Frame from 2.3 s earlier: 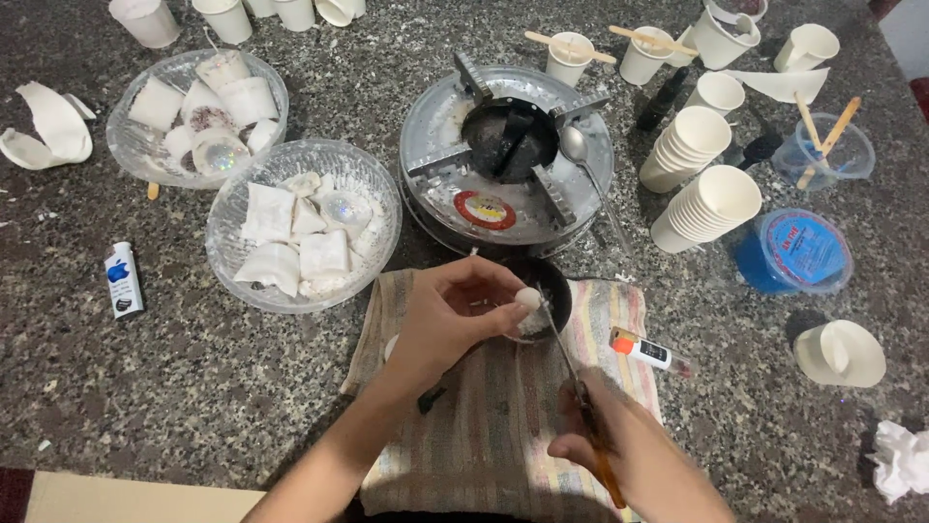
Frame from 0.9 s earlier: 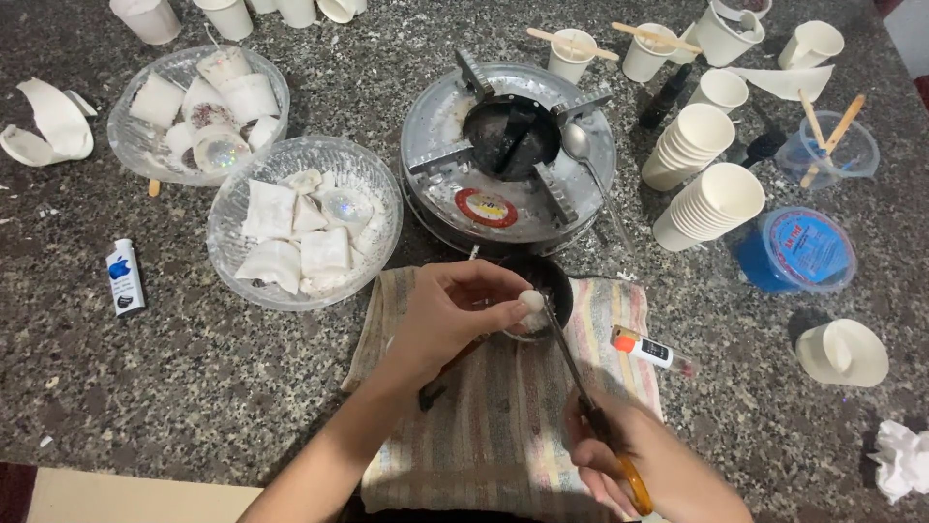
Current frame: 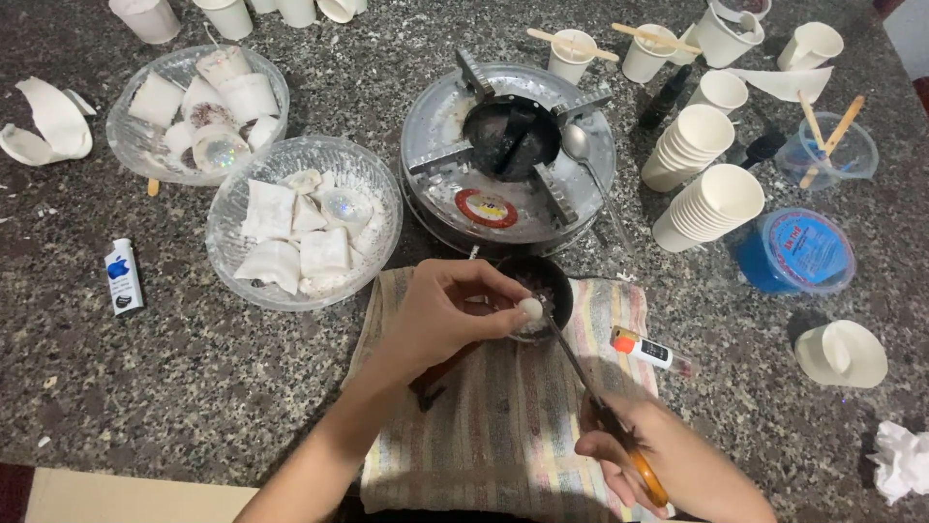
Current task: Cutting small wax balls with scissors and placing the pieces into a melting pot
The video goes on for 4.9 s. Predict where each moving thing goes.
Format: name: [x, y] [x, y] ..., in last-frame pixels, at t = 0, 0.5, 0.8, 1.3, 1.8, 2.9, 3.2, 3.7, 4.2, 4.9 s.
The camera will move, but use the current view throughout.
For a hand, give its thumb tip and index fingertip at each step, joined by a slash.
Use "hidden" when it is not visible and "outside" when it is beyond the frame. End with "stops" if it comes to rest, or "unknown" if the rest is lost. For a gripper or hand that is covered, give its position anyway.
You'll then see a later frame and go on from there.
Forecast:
orange-handled scissors: [597, 402] [618, 377] [636, 358] [644, 352] [665, 369] [644, 408] [648, 406] [599, 413] [578, 417] [580, 420]
small white wax ball: [530, 309] [551, 311] [519, 281] [494, 280] [469, 278] hidden hidden hidden hidden [399, 331]
small white wax ball: hidden [422, 305] [422, 305] [422, 305] hidden hidden hidden [511, 317] [547, 328] [549, 320]
left hand: [532, 314]/[527, 302] [547, 316]/[555, 306] [520, 288]/[519, 278] [545, 323]/[552, 304] [474, 281]/[470, 262] [421, 330]/[440, 326] [420, 307]/[428, 331] [510, 312]/[510, 313] [545, 336]/[545, 322] [550, 330]/[542, 312]
right hand: [574, 438]/[597, 460] [583, 411]/[619, 345] [625, 395]/[675, 363] [650, 393]/[675, 334] [673, 416]/[694, 354] [628, 447]/[653, 383] [628, 446]/[648, 382] [590, 459]/[570, 460] [534, 464]/[571, 441] [559, 460]/[568, 452]

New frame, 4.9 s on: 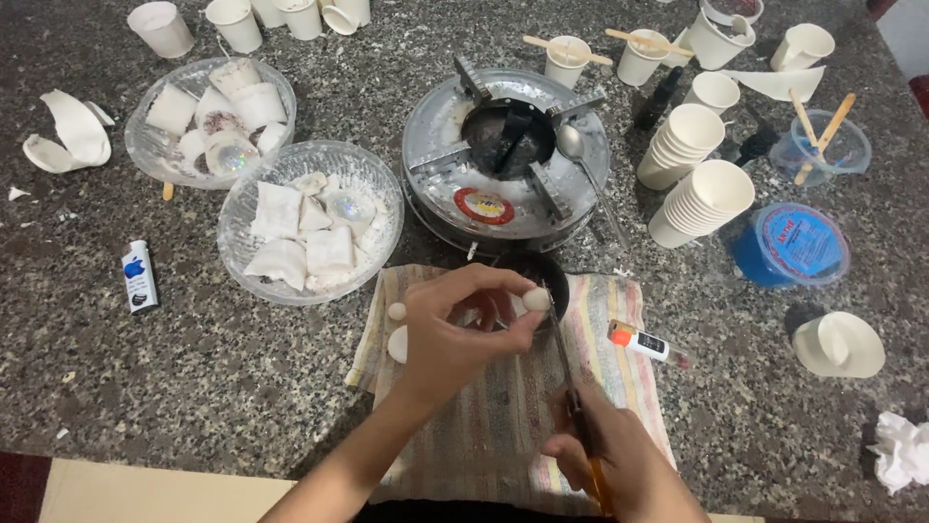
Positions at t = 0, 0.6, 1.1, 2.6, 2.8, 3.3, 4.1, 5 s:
orange-handled scissors: [573, 402] [574, 400] [582, 392] [585, 388] [586, 387] [586, 394] [585, 385] [609, 364]
small white wax ball: [537, 299] [537, 295] [535, 288] [536, 288] [539, 293] [538, 292] [523, 282] [529, 275]
left hand: [539, 309]/[531, 292] [540, 305]/[531, 288] [537, 304]/[535, 276] [537, 305]/[527, 245] [538, 307]/[518, 234] [539, 306]/[523, 233] [528, 295]/[534, 267] [528, 297]/[549, 276]
right hand: [552, 438]/[563, 435] [557, 433]/[565, 444] [546, 423]/[575, 423] [546, 417]/[579, 422] [543, 420]/[592, 406] [545, 417]/[578, 424] [546, 416]/[573, 402] [596, 393]/[623, 343]

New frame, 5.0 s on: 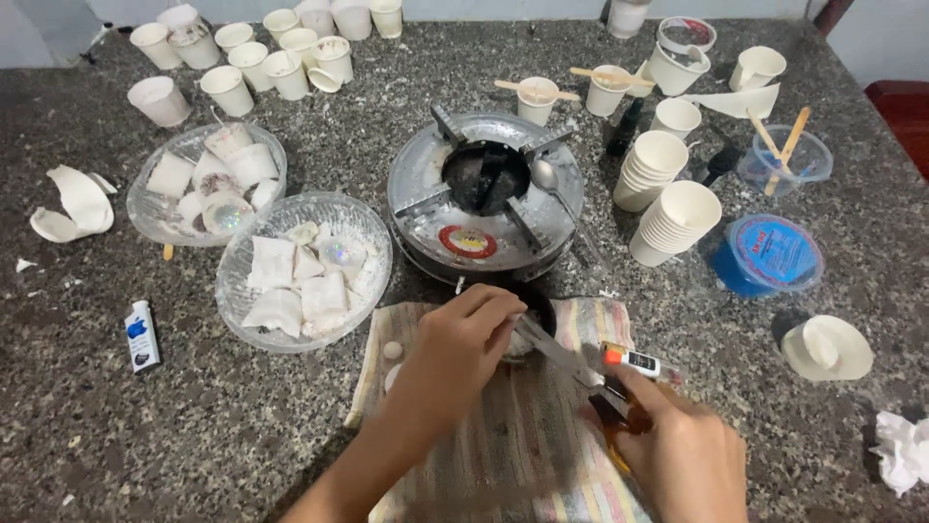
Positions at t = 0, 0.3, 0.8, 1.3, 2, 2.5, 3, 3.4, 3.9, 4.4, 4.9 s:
orange-handled scissors: [597, 386] [606, 389] [608, 399] [595, 420] [578, 422] [555, 426] [556, 421] [552, 421] [552, 418] [552, 418] [572, 402]
small white wax ball: [504, 308] [505, 306] [506, 321] [507, 320] [512, 317] [521, 325] [521, 320] [517, 315] [518, 316] [516, 309] [514, 323]
left hand: [508, 328]/[526, 307] [504, 317]/[519, 295] [519, 334]/[515, 316] [516, 332]/[514, 313] [518, 330]/[516, 305] [526, 337]/[518, 318] [527, 330]/[524, 306] [522, 325]/[511, 304] [524, 329]/[515, 307] [517, 318]/[516, 291] [519, 330]/[519, 314]
right hand: [586, 416]/[608, 364] [587, 424]/[608, 365] [579, 434]/[601, 401] [575, 454]/[582, 455] [575, 464]/[575, 419] [546, 470]/[548, 457] [540, 459]/[546, 456] [528, 462]/[540, 451] [524, 445]/[541, 444] [547, 439]/[538, 459] [552, 429]/[571, 420]

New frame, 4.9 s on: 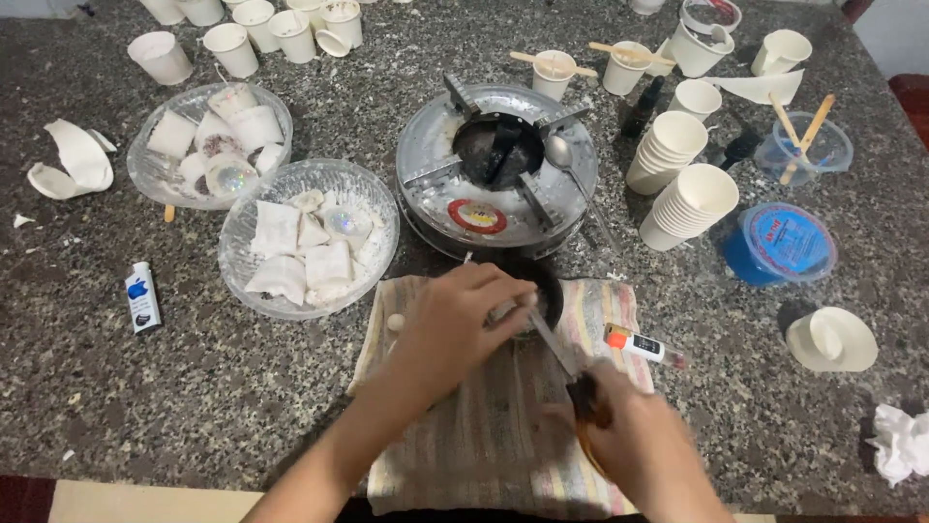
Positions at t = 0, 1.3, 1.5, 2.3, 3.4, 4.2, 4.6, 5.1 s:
orange-handled scissors: [578, 382] [622, 385] [637, 394] [616, 400] [611, 399] [633, 351] [650, 362] [665, 404]
small white wax ball: [525, 299] [418, 310] [419, 309] stops
left hand: [530, 307]/[531, 290] [406, 317]/[419, 304] [416, 326]/[423, 304] [491, 449]/[498, 453] [485, 452]/[491, 454] [498, 341]/[531, 292] [511, 320]/[525, 277] [493, 328]/[496, 312]
right hand: [557, 407]/[575, 400] [610, 421]/[636, 372] [613, 426]/[635, 392] [636, 447]/[666, 409] [646, 444]/[657, 415] [667, 412]/[697, 365] [681, 423]/[718, 371] [699, 455]/[719, 415]

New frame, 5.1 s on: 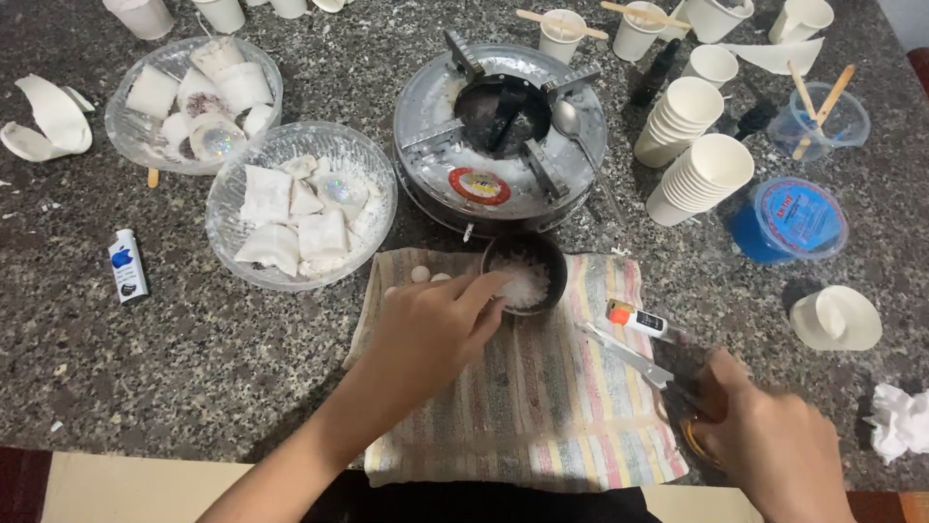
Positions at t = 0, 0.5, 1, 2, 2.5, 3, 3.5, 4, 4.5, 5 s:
orange-handled scissors: [668, 381] [671, 386] [680, 381] [673, 365] [671, 384] [665, 393] [625, 321] [621, 371] [580, 364] [577, 367]
left hand: [496, 301]/[500, 284] [492, 300]/[491, 287] [491, 301]/[490, 289] [505, 300]/[517, 278] [503, 308]/[503, 305] [494, 307]/[492, 305] [501, 293]/[531, 242] [481, 286]/[495, 252] [477, 282]/[487, 252] [471, 280]/[480, 256]
right hand: [700, 432]/[723, 392] [704, 442]/[728, 406] [716, 431]/[728, 402] [709, 420]/[726, 371] [704, 440]/[731, 392] [704, 443]/[714, 400] [656, 376]/[679, 319] [665, 423]/[671, 376] [587, 397]/[619, 363] [578, 402]/[622, 385]

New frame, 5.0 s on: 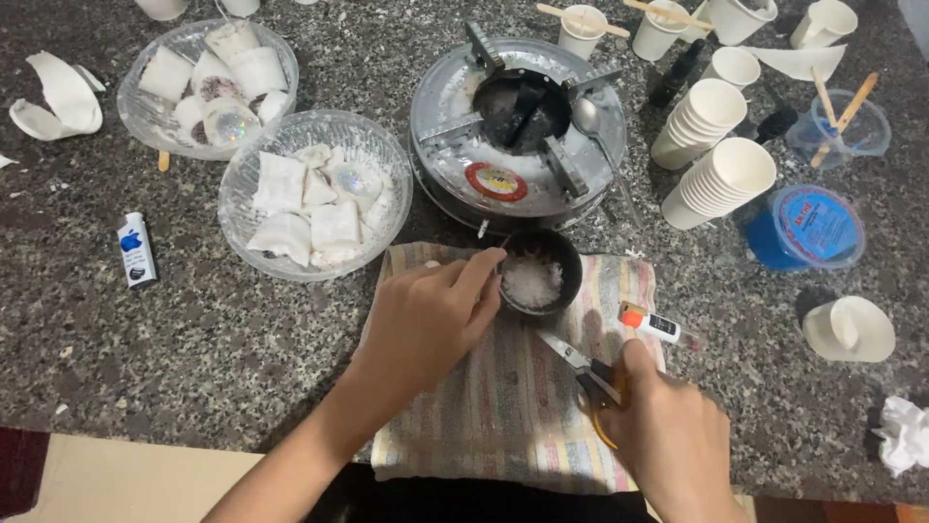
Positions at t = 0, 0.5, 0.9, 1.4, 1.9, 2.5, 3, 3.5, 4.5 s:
orange-handled scissors: [588, 369] [586, 374] [636, 372] [628, 338] [628, 349] [633, 367] [650, 366] [647, 371] [557, 400]
flat white wax slab: [280, 183] [280, 183] [280, 183] [280, 183] [280, 183] [280, 183] [280, 183] [288, 221] [509, 225]
left hand: [488, 278]/[498, 254] [491, 276]/[498, 260] [495, 275]/[509, 222] [505, 307]/[556, 266] [515, 273]/[497, 286] [251, 186]/[248, 152] [292, 169]/[266, 170] [304, 202]/[278, 153] [505, 213]/[508, 186]
right hand: [589, 404]/[634, 390] [597, 411]/[632, 397] [664, 420]/[684, 388] [650, 401]/[683, 360] [652, 403]/[676, 363] [656, 432]/[673, 368] [681, 425]/[686, 359] [671, 371]/[633, 376] [557, 439]/[526, 434]

